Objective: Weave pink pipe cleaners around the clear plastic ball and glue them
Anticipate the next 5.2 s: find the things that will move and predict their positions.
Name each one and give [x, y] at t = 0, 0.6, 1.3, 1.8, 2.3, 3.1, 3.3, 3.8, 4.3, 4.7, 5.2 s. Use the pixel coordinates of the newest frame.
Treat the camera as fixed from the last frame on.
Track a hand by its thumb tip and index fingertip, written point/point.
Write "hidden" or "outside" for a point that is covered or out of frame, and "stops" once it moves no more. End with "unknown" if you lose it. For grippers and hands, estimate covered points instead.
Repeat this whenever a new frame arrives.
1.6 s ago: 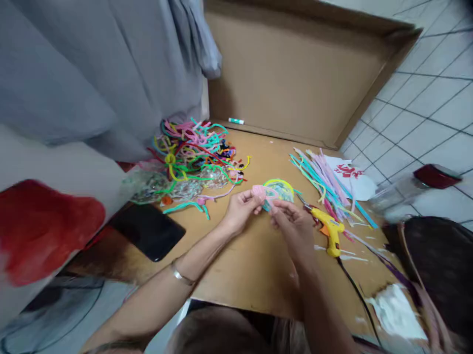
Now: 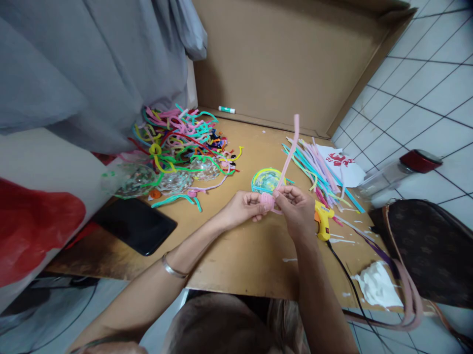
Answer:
pink woven pipe cleaner piece: [268, 202] [267, 203] [268, 203] [266, 203] [266, 206] [258, 192] [255, 189] [259, 192] stops
left hand: [275, 207]/[268, 213] [276, 207]/[265, 213] [274, 205]/[268, 212] [272, 205]/[266, 205] [275, 210]/[268, 212] [263, 190]/[258, 194] [259, 186]/[255, 190] [262, 187]/[258, 192] [262, 187]/[258, 197] stops
right hand: [272, 192]/[275, 194] [270, 196]/[273, 195] [270, 195]/[273, 195] [268, 196]/[270, 196] [271, 198]/[266, 194] [265, 199]/[258, 191] [264, 198]/[258, 190] [263, 196]/[263, 199] stops

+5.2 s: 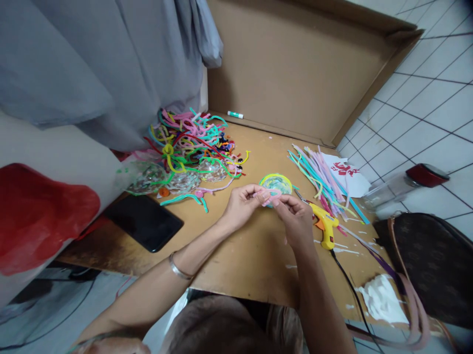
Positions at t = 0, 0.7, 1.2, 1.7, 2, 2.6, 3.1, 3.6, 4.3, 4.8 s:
pink woven pipe cleaner piece: [265, 198] [260, 190] [258, 193] [267, 209] [268, 211] [271, 212] [271, 206] [265, 194] [269, 197] [269, 202]
left hand: [273, 193]/[268, 200] [269, 188]/[263, 195] [271, 197]/[265, 201] [276, 214]/[271, 220] [275, 217]/[271, 223] [280, 219]/[272, 226] [282, 213]/[277, 216] [275, 197]/[276, 197] [274, 194]/[269, 195] [272, 193]/[269, 197]
right hand: [273, 200]/[269, 203] [281, 199]/[276, 195] [274, 202]/[267, 202] [274, 202]/[273, 204] [273, 203]/[273, 203] [274, 204]/[278, 195] [274, 204]/[268, 200] [274, 200]/[263, 201] [276, 197]/[271, 202] [275, 199]/[272, 207]

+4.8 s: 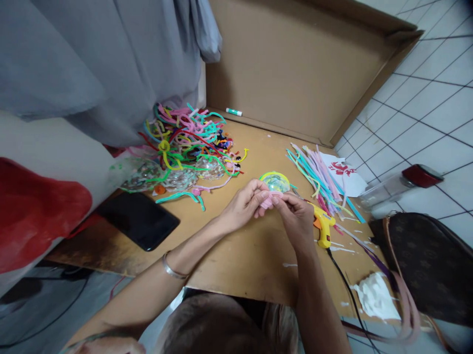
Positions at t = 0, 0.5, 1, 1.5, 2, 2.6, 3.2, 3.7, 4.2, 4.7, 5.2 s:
pink woven pipe cleaner piece: [268, 201] [266, 201] [267, 203] [268, 202] [265, 200] [263, 193] [260, 193] [263, 208] [269, 215] [269, 203] [270, 207]
left hand: [270, 192]/[267, 196] [267, 191]/[265, 200] [269, 192]/[265, 201] [271, 197]/[269, 199] [267, 196]/[265, 198] [270, 192]/[264, 197] [266, 192]/[260, 200] [272, 212]/[268, 218] unknown
right hand: [273, 198]/[270, 206] [272, 199]/[269, 204] [270, 199]/[272, 206] [271, 200]/[273, 203] [271, 199]/[270, 205] [281, 194]/[276, 201] [271, 203]/[268, 197] [271, 200]/[269, 202] [270, 203]/[272, 191] [274, 201]/[270, 200] [281, 199]/[272, 194]

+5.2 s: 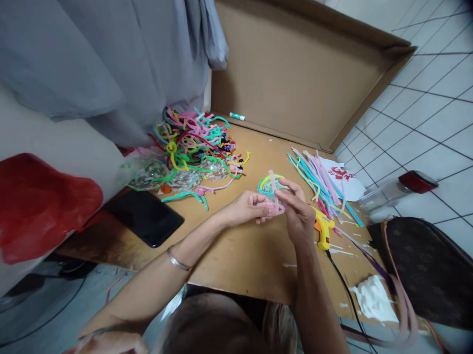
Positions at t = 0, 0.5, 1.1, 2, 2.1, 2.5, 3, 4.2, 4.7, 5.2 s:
pink woven pipe cleaner piece: [272, 207] [273, 209] [268, 199] [269, 199] [269, 199] [270, 200] [270, 201] [269, 204] [270, 204] [265, 200]
left hand: [280, 212]/[272, 216] [282, 215]/[272, 218] [279, 202]/[271, 206] [275, 194]/[269, 197] [275, 194]/[269, 197] [275, 194]/[269, 198] [271, 196]/[270, 203] [269, 195]/[267, 208] [271, 193]/[268, 205] [271, 190]/[266, 199]
right hand: [282, 200]/[274, 195] [273, 201]/[264, 194] [276, 200]/[266, 198] [278, 196]/[271, 203] [276, 197]/[272, 202] [274, 198]/[273, 202] [272, 199]/[271, 202] [272, 201]/[271, 205] [272, 201]/[272, 206] [274, 198]/[273, 203]

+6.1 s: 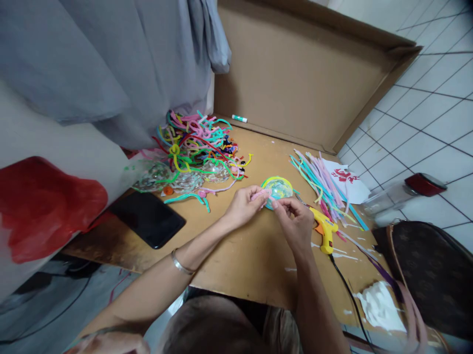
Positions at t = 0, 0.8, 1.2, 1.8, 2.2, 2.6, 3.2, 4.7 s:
pink woven pipe cleaner piece: [262, 196] [264, 207] [270, 214] [272, 209] [271, 201] [270, 199] [271, 203] [271, 204]
left hand: [271, 193]/[264, 203] [275, 210]/[269, 216] [277, 218]/[275, 222] [283, 216]/[279, 215] [282, 204]/[272, 209] [279, 199]/[272, 198] [277, 197]/[276, 202] [274, 201]/[274, 203]

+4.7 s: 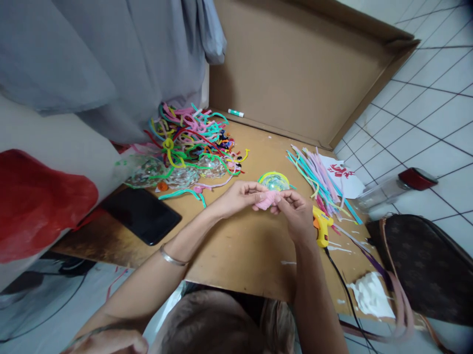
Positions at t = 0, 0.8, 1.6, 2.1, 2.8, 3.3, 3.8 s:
left hand: [271, 196]/[271, 198] [274, 201]/[272, 202] [274, 194]/[270, 196] [274, 195]/[268, 199] [271, 192]/[265, 202] [277, 205]/[268, 201] [276, 196]/[272, 199]

